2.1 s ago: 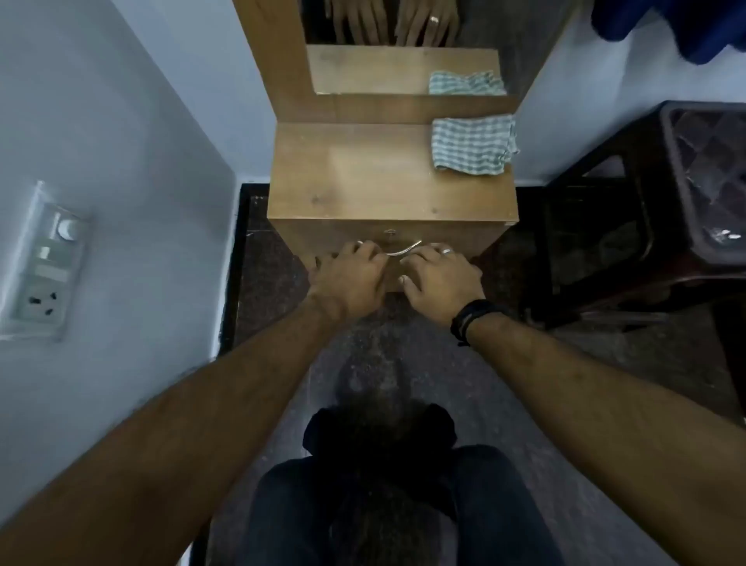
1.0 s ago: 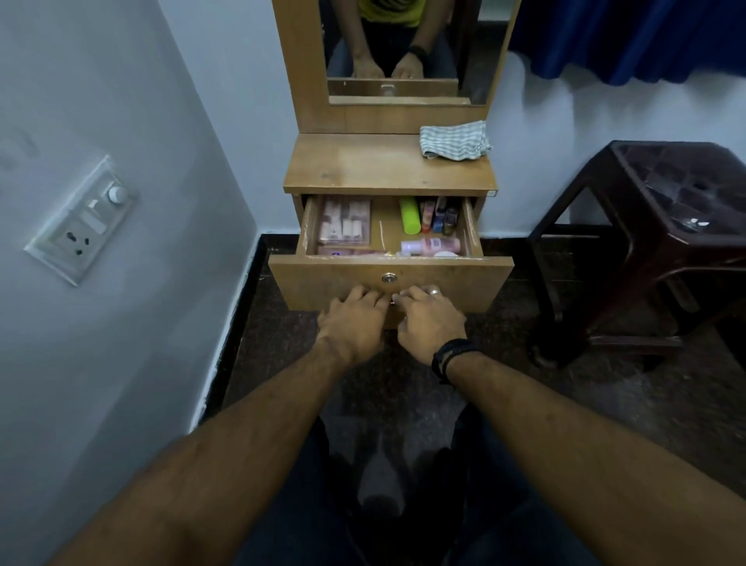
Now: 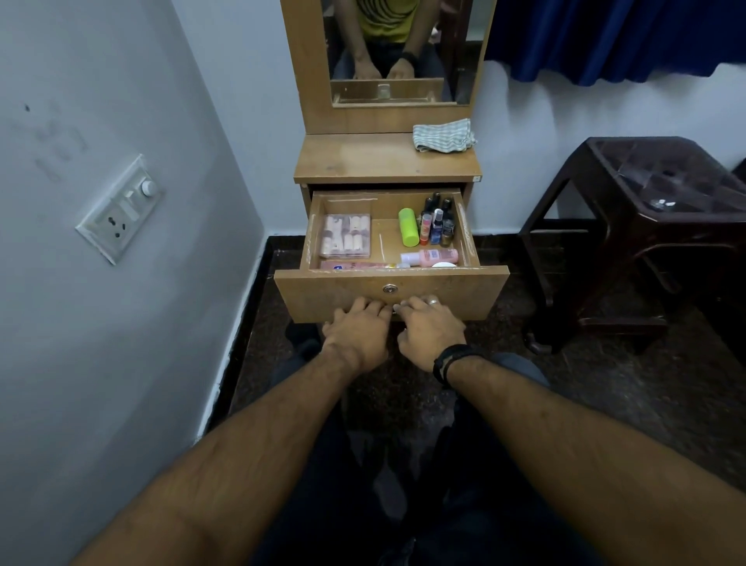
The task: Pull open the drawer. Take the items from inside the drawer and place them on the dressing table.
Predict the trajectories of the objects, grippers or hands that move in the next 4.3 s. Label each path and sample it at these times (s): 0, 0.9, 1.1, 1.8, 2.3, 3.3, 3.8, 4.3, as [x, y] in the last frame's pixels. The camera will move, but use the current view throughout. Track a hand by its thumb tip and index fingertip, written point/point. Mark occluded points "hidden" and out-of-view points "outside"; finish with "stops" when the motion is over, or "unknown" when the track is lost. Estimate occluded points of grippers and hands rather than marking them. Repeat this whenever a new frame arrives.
clear box of pink items: [346, 236] [346, 236] [346, 236] [347, 220] [357, 193] [320, 135] [320, 129] [322, 118]
left hand: [383, 348]/[388, 313] [369, 215]/[366, 217] [362, 226]/[358, 227] [362, 232]/[355, 228] [355, 205]/[344, 179] [304, 158]/[300, 147] [305, 157]/[301, 145] [341, 174]/[341, 164]
right hand: [403, 333]/[395, 310] [380, 219]/[381, 216] [370, 230]/[375, 227] [366, 222]/[365, 223] [373, 187]/[371, 195] [337, 153]/[339, 140] [340, 153]/[345, 140] [350, 168]/[351, 164]

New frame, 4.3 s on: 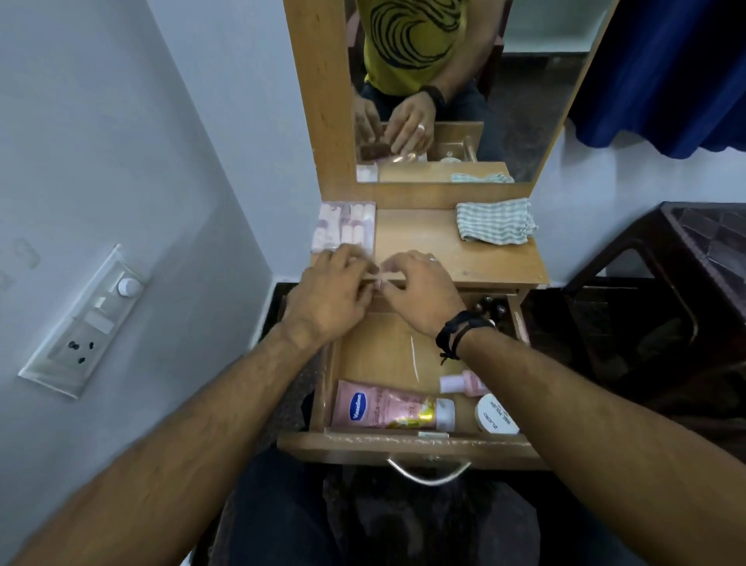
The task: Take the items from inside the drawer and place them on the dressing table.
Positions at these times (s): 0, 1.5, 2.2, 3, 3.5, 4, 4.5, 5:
pink Vaseline tube: [392, 408] [365, 218] [319, 214] stops
pink bottle with white cap: [466, 383] [466, 383] [466, 383] [466, 383] [457, 382] [450, 366] [382, 256] [360, 229]
left hand: [369, 287]/[369, 269] [343, 235]/[320, 193] [320, 243]/[306, 223] [372, 305]/[369, 308] [451, 387]/[445, 374] [444, 373]/[442, 357] [391, 253]/[386, 231] [353, 265]/[357, 253]
right hand: [381, 280]/[382, 269] [356, 268]/[369, 244] [317, 252]/[331, 231] [392, 308]/[398, 293] [447, 381]/[460, 376] [448, 380]/[450, 354] [379, 285]/[385, 257] [349, 253]/[361, 230]

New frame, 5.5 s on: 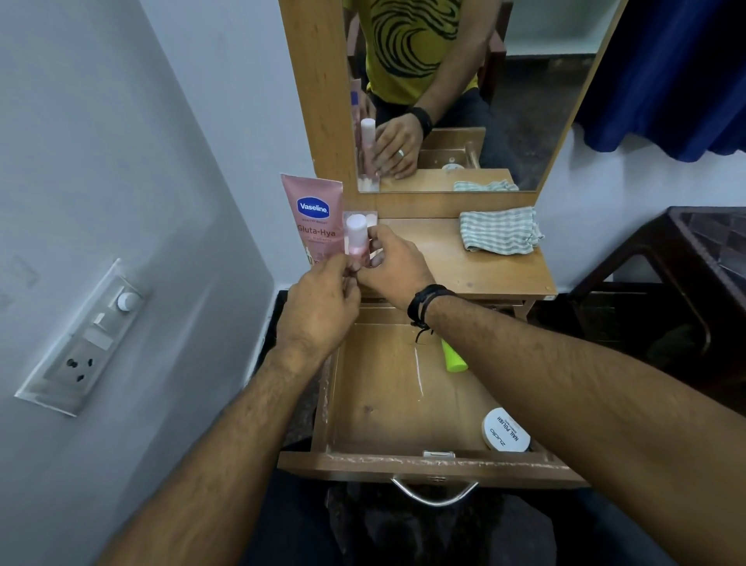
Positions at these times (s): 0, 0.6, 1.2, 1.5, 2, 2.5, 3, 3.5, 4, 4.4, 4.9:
pink bottle with white cap: [357, 240] [358, 239] [372, 253] stops
lime green bottle: [455, 356] [455, 356] [460, 341] [463, 340] [457, 344] [422, 322] [404, 253] [385, 246] [391, 255] stops
left hand: [356, 278]/[356, 268] [370, 281]/[370, 268] [449, 373]/[444, 356] [451, 360]/[445, 348] [449, 362]/[430, 345] [431, 325]/[413, 305] [403, 277]/[398, 250] [386, 281]/[388, 257] [407, 290]/[408, 273] [475, 344]/[476, 333] [490, 353]/[485, 345]
right hand: [350, 268]/[362, 239] [384, 278]/[393, 245] [454, 365]/[451, 350] [463, 368]/[455, 354] [461, 368]/[453, 352] [417, 350]/[424, 320] [401, 280]/[406, 258] [385, 271]/[391, 255] [420, 279]/[426, 251] [516, 340]/[512, 331] [506, 364]/[510, 353]

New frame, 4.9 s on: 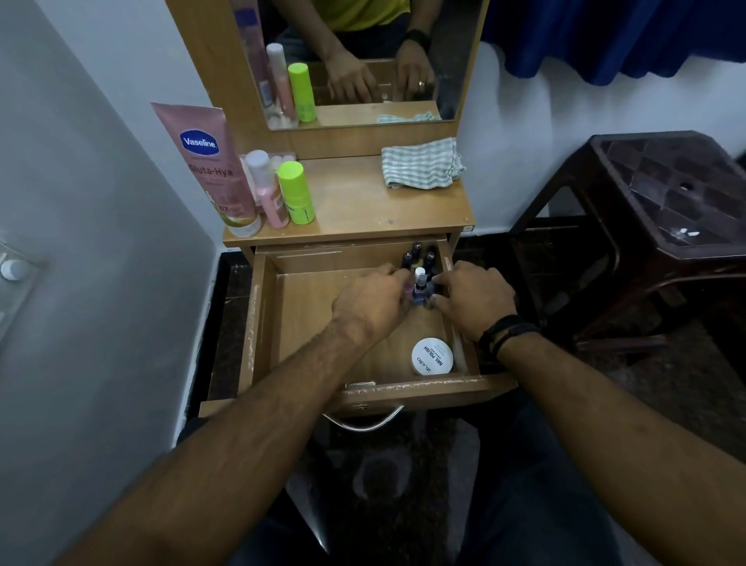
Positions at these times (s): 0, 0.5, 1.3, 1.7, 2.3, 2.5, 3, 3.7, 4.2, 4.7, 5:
pink lip balm stick: [408, 292] [387, 234] [347, 127] [345, 143] [347, 145] [347, 144] [349, 134] stops
bronze nail polish with grey cap: [439, 293] [434, 294] [381, 141] [367, 138] [361, 140] stops
nude pink nail polish: [403, 279] [403, 279] [403, 279] [403, 279] [403, 279] [403, 279] [403, 279] [407, 284] [406, 283] [358, 170] [347, 162]
blue nail polish: [420, 293] [420, 293] [420, 293] [420, 293] [420, 293] [420, 293] [420, 293] [418, 293] [424, 298] [407, 189] [373, 156]
left hand: [411, 287]/[408, 280] [405, 290]/[402, 283] [349, 107]/[348, 96] [342, 123]/[340, 116] [346, 122]/[342, 113] [349, 115]/[344, 105] [403, 192]/[401, 186] [405, 286]/[407, 277] [410, 281]/[404, 266] [363, 153]/[364, 144] [343, 139]/[340, 132]
right hand: [427, 296]/[433, 286] [423, 302]/[438, 294] [382, 136]/[390, 128] [366, 138]/[367, 132] [361, 141]/[364, 127] [359, 144]/[365, 124] [414, 199]/[417, 197] [422, 279]/[418, 273] [430, 281]/[425, 275] [411, 167]/[409, 160] [382, 137]/[375, 132]

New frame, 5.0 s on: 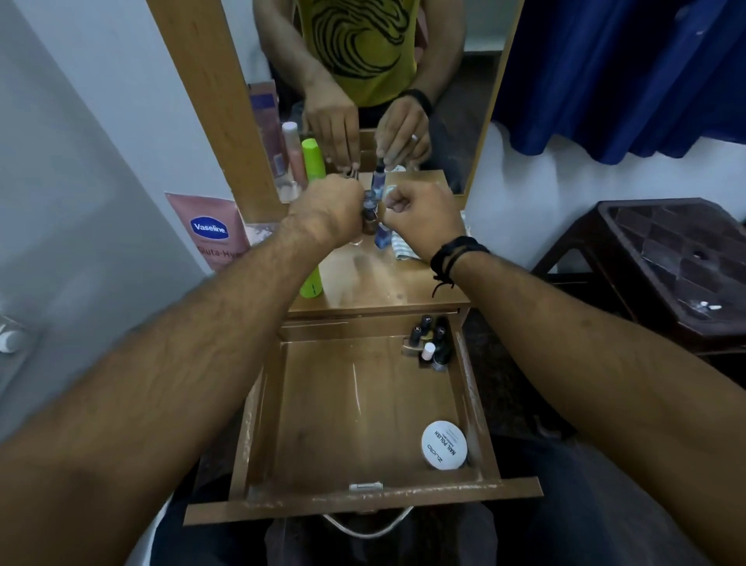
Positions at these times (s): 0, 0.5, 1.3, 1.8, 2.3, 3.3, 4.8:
dark nail polish with white cap: [427, 356] [427, 356] [427, 356] [427, 356] [406, 322] [356, 238] [356, 245]
grey-blue nail polish with black cap: [442, 357] [442, 357] [442, 357] [442, 357] [441, 358] [372, 237] [369, 242]
left hand: [354, 217]/[351, 209] [362, 218]/[356, 206] [358, 211]/[357, 197] [430, 317]/[432, 309] [428, 352]/[429, 340] [353, 210]/[350, 201] [425, 295]/[419, 288]
right hand: [392, 215]/[386, 210] [372, 203]/[367, 200] [381, 211]/[380, 189] [449, 325]/[448, 315] [446, 353]/[445, 341] [385, 224]/[383, 228] [430, 301]/[432, 292]

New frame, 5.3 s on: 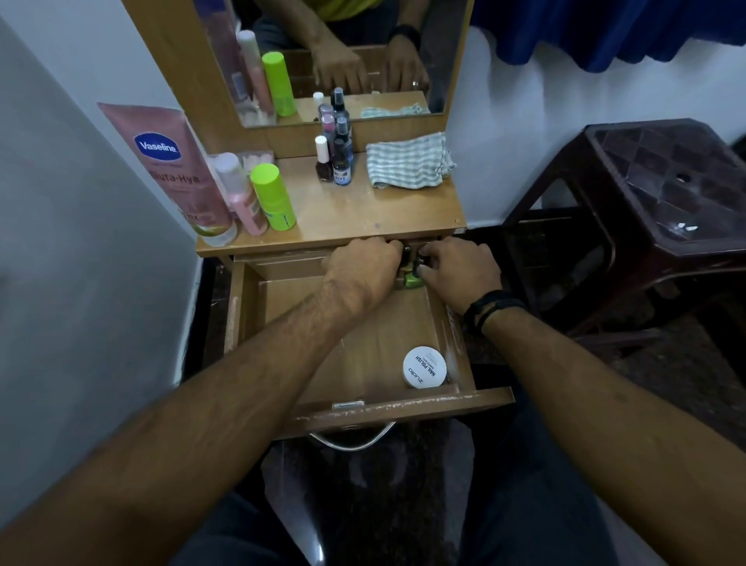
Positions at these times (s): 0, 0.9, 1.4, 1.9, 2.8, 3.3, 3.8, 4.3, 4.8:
beige nail polish with black cap: [399, 278] [368, 274] [326, 183] [322, 179] stops
green nail polish with black cap: [413, 277] [405, 263] [352, 179] [346, 175] stops
left hand: [384, 265]/[389, 256] [368, 237]/[365, 228] [321, 139]/[318, 132] [316, 141]/[308, 130] [390, 238]/[383, 231] [388, 265]/[403, 253] [398, 263]/[401, 255] [395, 264]/[392, 252] [390, 267]/[384, 255]
right hand: [419, 263]/[420, 250] [408, 241]/[413, 242] [359, 158]/[364, 169] [346, 151]/[348, 157] [404, 234]/[403, 229] [422, 269]/[419, 257] [410, 273]/[423, 274] [411, 290]/[412, 282] [404, 291]/[410, 288]

